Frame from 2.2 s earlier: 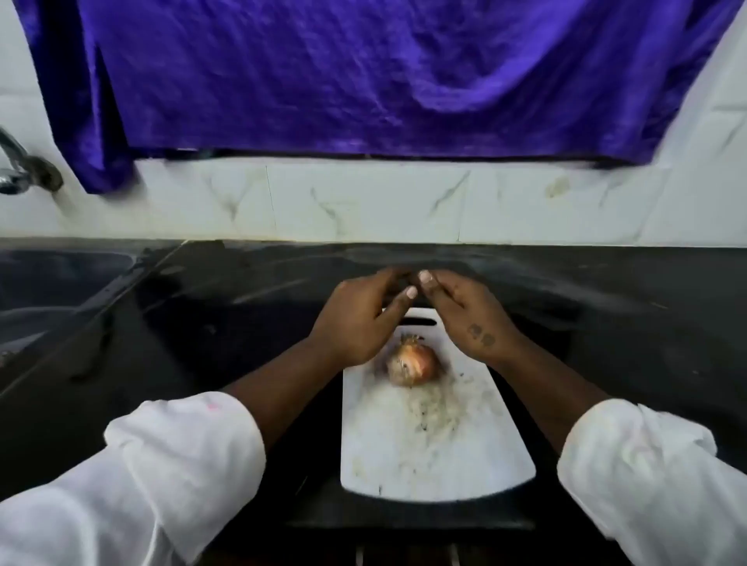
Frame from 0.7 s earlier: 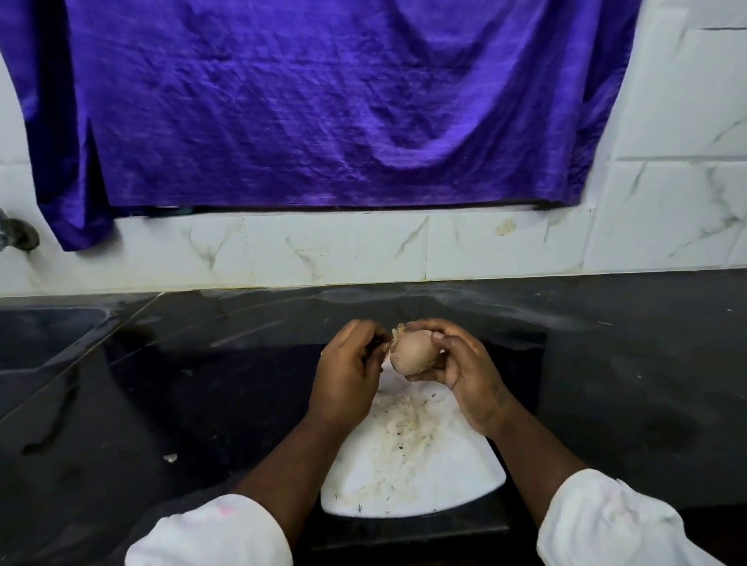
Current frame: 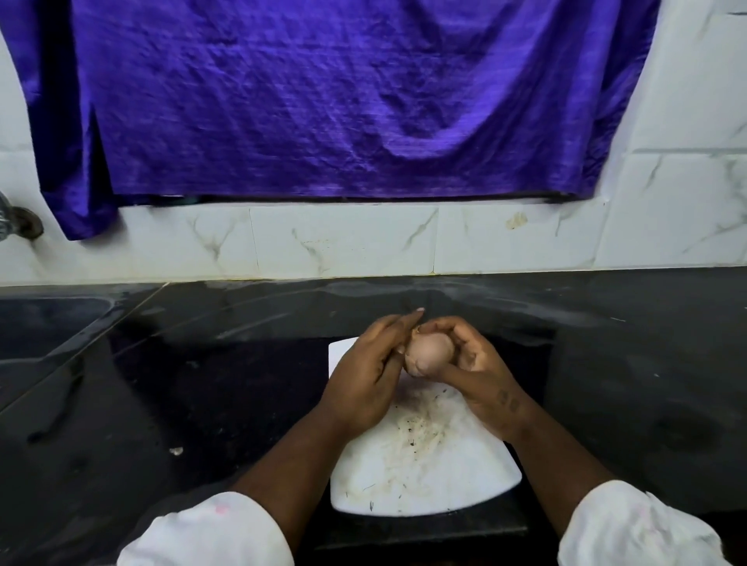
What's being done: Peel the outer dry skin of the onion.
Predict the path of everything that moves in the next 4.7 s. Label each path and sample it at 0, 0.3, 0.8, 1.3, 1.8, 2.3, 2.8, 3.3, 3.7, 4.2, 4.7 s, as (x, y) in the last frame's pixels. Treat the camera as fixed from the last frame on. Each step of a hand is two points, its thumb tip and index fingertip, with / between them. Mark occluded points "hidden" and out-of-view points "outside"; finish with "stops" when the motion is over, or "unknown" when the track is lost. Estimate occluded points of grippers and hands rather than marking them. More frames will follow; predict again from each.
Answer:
red onion: (430, 354) (428, 359) (444, 298) (426, 305) (412, 295) (423, 302) (414, 309) (424, 305) (420, 306) (424, 301) (433, 291)
left hand: (399, 346)/(419, 308) (396, 343)/(408, 331) (387, 337)/(387, 341) (449, 322)/(420, 269) (395, 283)/(400, 273) (412, 298)/(404, 294) (393, 302)/(397, 298) (409, 300)/(403, 296) (399, 303)/(401, 299) (396, 293)/(400, 298) (398, 293)/(403, 297)
right hand: (417, 363)/(419, 332) (411, 379)/(411, 340) (434, 271)/(424, 276) (445, 256)/(401, 281) (414, 298)/(401, 271) (398, 330)/(421, 286) (388, 339)/(415, 290) (397, 333)/(423, 286) (395, 337)/(418, 289) (402, 330)/(426, 281) (418, 319)/(437, 276)

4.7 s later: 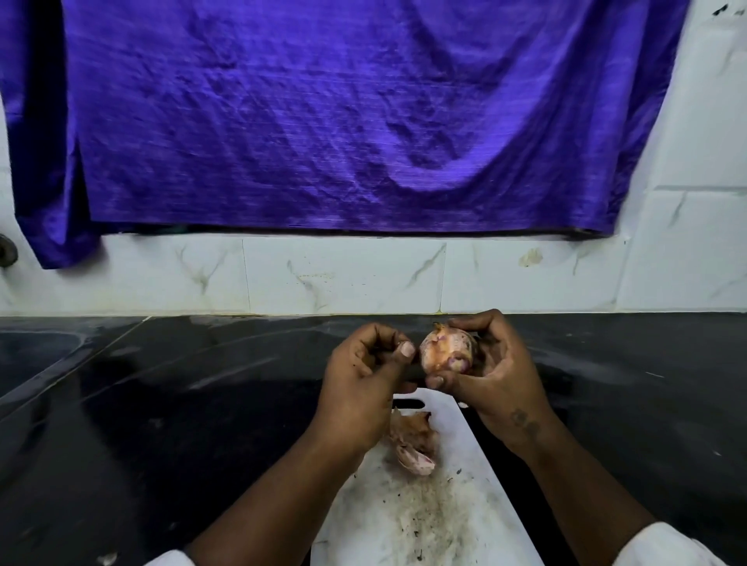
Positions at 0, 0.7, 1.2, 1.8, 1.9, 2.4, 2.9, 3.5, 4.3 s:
red onion: (447, 351) (439, 367) (451, 354) (435, 369) (434, 370) (436, 376) (433, 373) (431, 367) (434, 364)
left hand: (404, 349)/(409, 354) (410, 353)/(418, 351) (427, 351)/(416, 367) (412, 351)/(421, 342) (413, 351)/(420, 346) (413, 353)/(416, 361) (409, 349)/(411, 360) (398, 336)/(413, 349) (408, 358)/(412, 356)
right hand: (429, 387)/(451, 329) (429, 387)/(428, 331) (444, 361)/(436, 317) (447, 353)/(424, 326) (448, 355)/(422, 327) (418, 391)/(412, 353) (413, 394)/(413, 344) (407, 403)/(416, 324) (415, 397)/(421, 326)

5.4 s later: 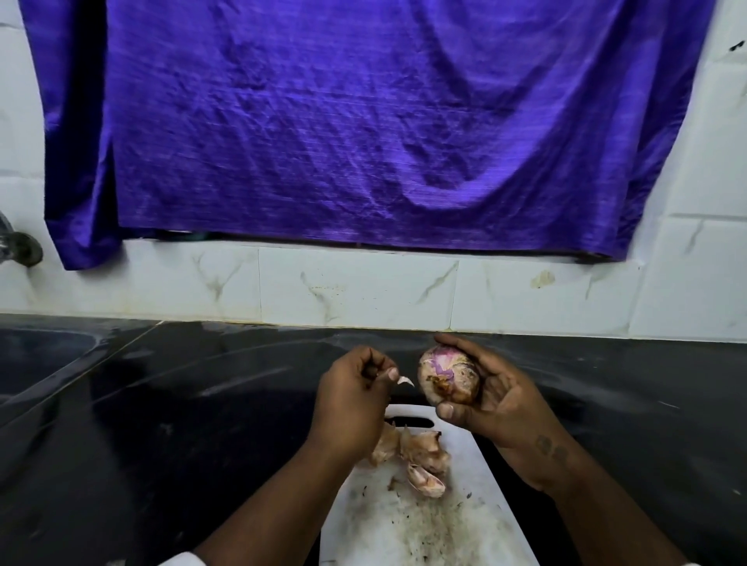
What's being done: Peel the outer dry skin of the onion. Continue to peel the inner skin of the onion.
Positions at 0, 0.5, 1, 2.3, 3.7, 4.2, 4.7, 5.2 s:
left hand: (389, 371)/(395, 377) (437, 376)/(425, 372) (421, 386)/(422, 386) (426, 381)/(426, 373) (389, 372)/(395, 380) (411, 416)/(421, 413) (419, 364)/(427, 351) (423, 376)/(429, 366)
right hand: (437, 413)/(439, 339) (430, 412)/(436, 341) (429, 424)/(433, 352) (431, 412)/(433, 350) (444, 412)/(434, 350) (465, 390)/(451, 331) (471, 370)/(445, 348) (456, 390)/(442, 344)

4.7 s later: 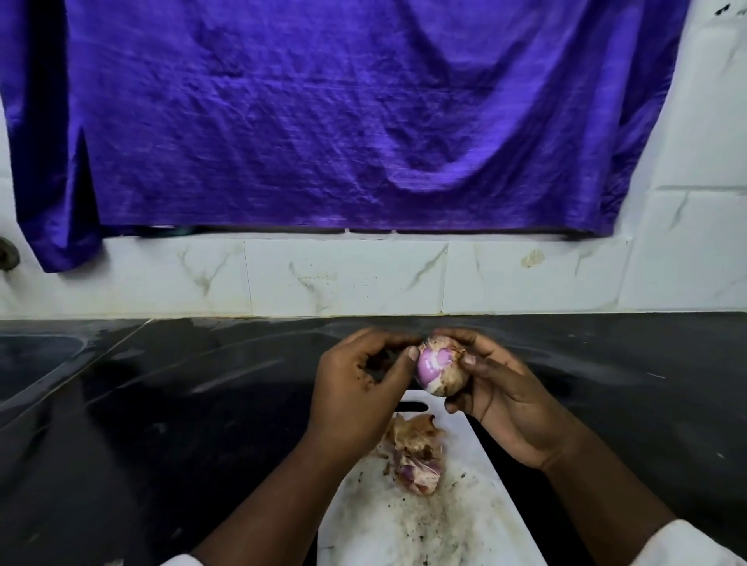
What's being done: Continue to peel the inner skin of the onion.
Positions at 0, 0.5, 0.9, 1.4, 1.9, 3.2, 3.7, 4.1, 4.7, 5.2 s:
red onion: (442, 365) (446, 367) (444, 363) (473, 362) (449, 358) (444, 354) (441, 358) stops
left hand: (408, 350)/(416, 336) (413, 361)/(418, 351) (396, 372)/(404, 361) (387, 370)/(389, 366) (405, 343)/(412, 336) (409, 351)/(412, 350) (414, 350)/(420, 334) (414, 360)/(421, 341) (419, 362)/(422, 341) (413, 359)/(421, 345)
right hand: (460, 353)/(434, 333) (446, 374)/(432, 329) (455, 366)/(431, 328) (485, 360)/(439, 319) (466, 359)/(439, 326) (460, 350)/(452, 330) (439, 382)/(441, 333) (432, 390)/(433, 334) stops

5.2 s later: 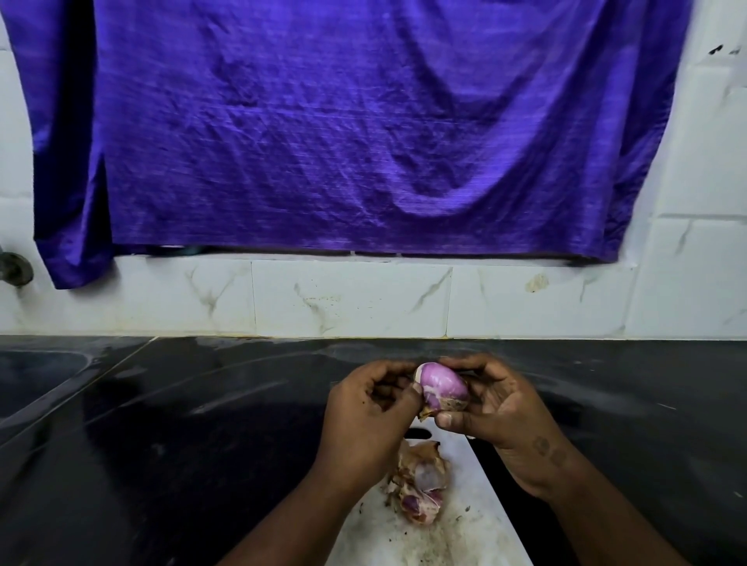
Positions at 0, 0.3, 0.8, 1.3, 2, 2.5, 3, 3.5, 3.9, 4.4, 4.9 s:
red onion: (441, 389) (439, 390) (440, 388) (442, 386) (441, 383) (442, 382) (446, 380) (469, 370) (456, 385) (453, 393) (450, 390)
left hand: (416, 385)/(425, 370) (417, 392)/(423, 376) (416, 398)/(411, 405) (415, 388)/(414, 400) (409, 377)/(412, 401) (412, 377)/(411, 401) (407, 378)/(404, 401) (405, 382)/(395, 401) (415, 369)/(419, 398) (419, 379)/(414, 409) (410, 369)/(412, 406)
right hand: (436, 421)/(441, 362) (433, 426)/(439, 365) (432, 426)/(442, 367) (436, 420)/(445, 365) (436, 419)/(447, 364) (437, 414)/(445, 361) (452, 392)/(443, 359) (497, 357)/(455, 348) (469, 375)/(442, 359) (460, 382)/(434, 365) (468, 378)/(432, 364)

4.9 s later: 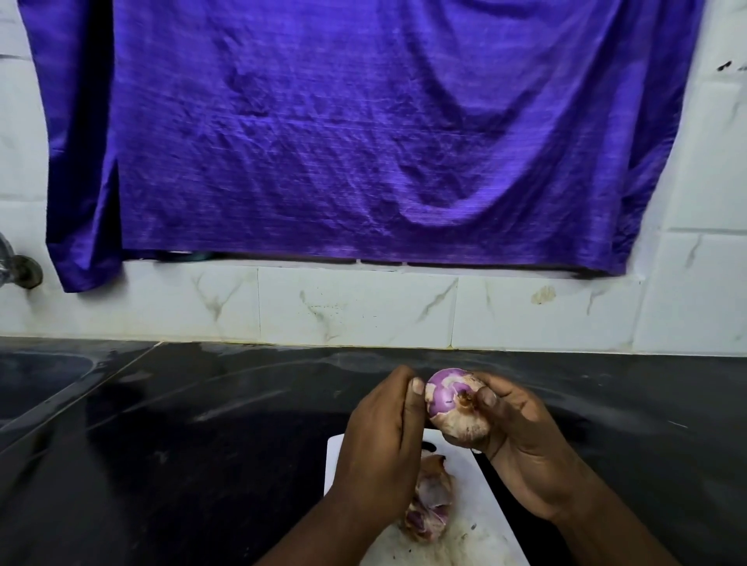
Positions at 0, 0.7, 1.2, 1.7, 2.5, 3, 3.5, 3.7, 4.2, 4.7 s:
red onion: (458, 404) (476, 405) (485, 389) (468, 392) (462, 404) (462, 402) (463, 403) (464, 406) (473, 401) (480, 395)
left hand: (417, 381)/(419, 419) (454, 407)/(446, 401) (456, 420)/(443, 423) (463, 419)/(426, 409) (457, 409)/(453, 386) (452, 407)/(443, 403) (443, 403)/(445, 399) (440, 400)/(446, 396) (452, 408)/(460, 378) (465, 420)/(462, 404)
right hand: (476, 393)/(439, 377) (490, 377)/(447, 385) (506, 368)/(464, 378) (487, 383)/(452, 372) (464, 405)/(448, 378) (464, 407)/(450, 379) (465, 404)/(452, 376) (467, 399)/(447, 378) (489, 385)/(449, 377) (493, 370)/(455, 374)

